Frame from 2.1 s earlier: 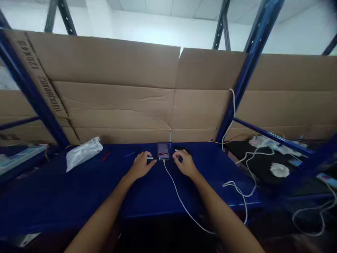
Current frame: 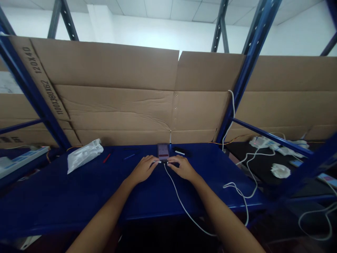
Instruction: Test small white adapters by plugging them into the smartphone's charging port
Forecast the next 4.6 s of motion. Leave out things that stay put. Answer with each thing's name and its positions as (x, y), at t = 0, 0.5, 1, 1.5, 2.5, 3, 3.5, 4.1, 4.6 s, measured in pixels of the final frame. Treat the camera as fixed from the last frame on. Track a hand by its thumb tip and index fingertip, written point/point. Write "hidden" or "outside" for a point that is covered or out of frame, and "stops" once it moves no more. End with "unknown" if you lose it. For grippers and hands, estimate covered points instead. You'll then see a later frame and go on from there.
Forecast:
small white stick adapter: (158, 162) (157, 162) (144, 156) (148, 160) (157, 169) (154, 160) (154, 160) (156, 160) (147, 157)
left hand: (158, 162)/(160, 163) (157, 162)/(160, 163) (143, 155)/(146, 158) (157, 167)/(157, 166) (164, 161)/(164, 164) (159, 157)/(159, 160) (160, 159)/(159, 161) (159, 159)/(161, 160) (151, 154)/(152, 157)
right hand: (169, 164)/(166, 161) (169, 163)/(168, 164) (177, 159)/(176, 161) (173, 168)/(173, 167) (164, 162)/(164, 162) (170, 158)/(169, 157) (169, 161)/(165, 160) (171, 160)/(168, 158) (172, 161)/(171, 162)

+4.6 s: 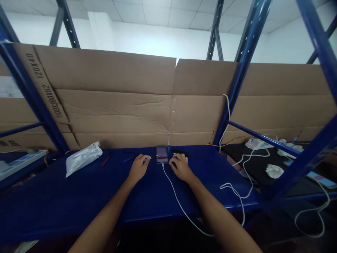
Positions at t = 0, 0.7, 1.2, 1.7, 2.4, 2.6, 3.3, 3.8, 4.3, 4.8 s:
small white stick adapter: (146, 160) (157, 162) (158, 162) hidden hidden hidden hidden hidden hidden hidden
left hand: (150, 157)/(151, 159) (157, 162)/(159, 163) (157, 162)/(159, 161) (155, 161)/(157, 160) (156, 161)/(157, 161) (157, 162)/(158, 163) (159, 167)/(161, 170) (159, 166)/(160, 166) stops
right hand: (171, 163)/(170, 163) (169, 161)/(167, 160) (168, 161)/(166, 162) (171, 167)/(171, 164) (170, 161)/(169, 160) (168, 162)/(168, 161) (166, 165)/(168, 171) (168, 159)/(166, 165) (167, 162)/(170, 171) (167, 164)/(169, 171)

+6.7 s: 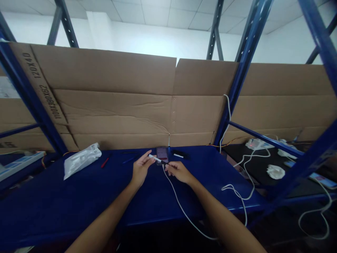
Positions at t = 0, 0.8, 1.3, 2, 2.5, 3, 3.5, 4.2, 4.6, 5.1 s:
small white stick adapter: (155, 158) (138, 156) (137, 160) stops
small white stick adapter: (179, 156) (179, 156) (179, 156) (161, 168) (160, 167) (159, 167) (159, 169) hidden hidden (149, 166)
left hand: (154, 158)/(151, 150) (137, 155)/(135, 154) (134, 161)/(137, 159) (161, 172)/(165, 163) (157, 167)/(162, 167) (160, 169)/(163, 168) (161, 171)/(164, 169) (155, 167)/(151, 175) (156, 167)/(154, 173) (153, 164)/(151, 168)
right hand: (166, 165)/(166, 172) (189, 160)/(188, 157) (189, 160)/(188, 158) (174, 158)/(177, 166) (170, 162)/(173, 170) (168, 164)/(170, 172) (165, 167)/(166, 172) (169, 162)/(169, 164) (167, 166)/(167, 168) (166, 171)/(164, 172)

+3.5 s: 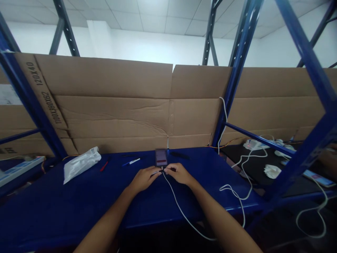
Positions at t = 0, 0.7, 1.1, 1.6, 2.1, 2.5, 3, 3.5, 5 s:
small white stick adapter: (158, 171) hidden hidden (149, 168) (145, 169) (148, 167) (151, 165) (158, 171) (161, 165)
left hand: (160, 173)/(163, 171) (155, 169)/(150, 177) (156, 169)/(153, 176) (152, 166)/(151, 170) (150, 167)/(151, 167) (154, 170)/(158, 168) (153, 169)/(157, 168) (158, 171)/(160, 169) (156, 168)/(156, 167)
right hand: (164, 169)/(165, 174) (168, 164)/(168, 166) (166, 168)/(166, 170) (165, 173)/(163, 174) (171, 171)/(169, 172) (173, 171)/(169, 170) (172, 171)/(168, 170) (163, 174)/(161, 170) (169, 165)/(167, 165)

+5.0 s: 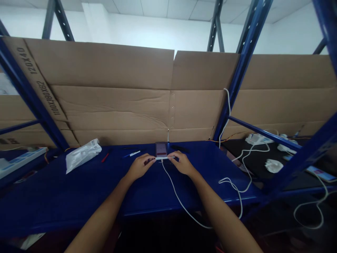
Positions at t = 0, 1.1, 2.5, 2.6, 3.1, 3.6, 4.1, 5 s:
small white stick adapter: (161, 158) (165, 156) (161, 162) (160, 167) (160, 173) stops
left hand: (156, 160)/(156, 160) (152, 156)/(151, 160) (156, 164)/(157, 161) (156, 170)/(157, 168) (160, 165)/(160, 165) (162, 166)/(162, 167) (158, 158)/(161, 156) (160, 161)/(160, 159)
right hand: (169, 157)/(167, 158) (165, 162)/(165, 163) (167, 163)/(165, 164) (165, 166)/(164, 167) (171, 161)/(170, 162) (170, 164)/(169, 165) (170, 161)/(170, 162) (167, 159)/(167, 158)

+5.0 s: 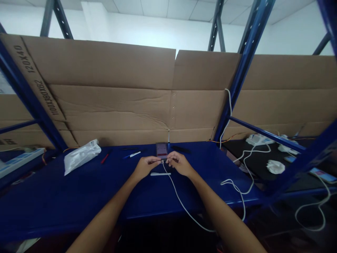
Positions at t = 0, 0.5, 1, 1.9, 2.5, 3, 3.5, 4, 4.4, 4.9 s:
small white stick adapter: (161, 174) (161, 174) (161, 174) (161, 174) (161, 174) (161, 174) (161, 174) (161, 173) (159, 166) (159, 164)
left hand: (160, 162)/(161, 160) (162, 163)/(161, 163) (159, 163)/(160, 164) (160, 165)/(161, 165) (157, 162)/(158, 162) (157, 162)/(158, 162) (158, 164)/(160, 158) (160, 174)/(160, 173) (157, 166)/(158, 166) (156, 164)/(158, 165)
right hand: (168, 159)/(168, 158) (164, 162)/(166, 162) (171, 155)/(171, 160) (172, 164)/(171, 163) (172, 161)/(171, 163) (171, 162)/(170, 163) (173, 161)/(171, 161) (175, 161)/(173, 160) (171, 170)/(170, 168) (170, 165)/(169, 165)

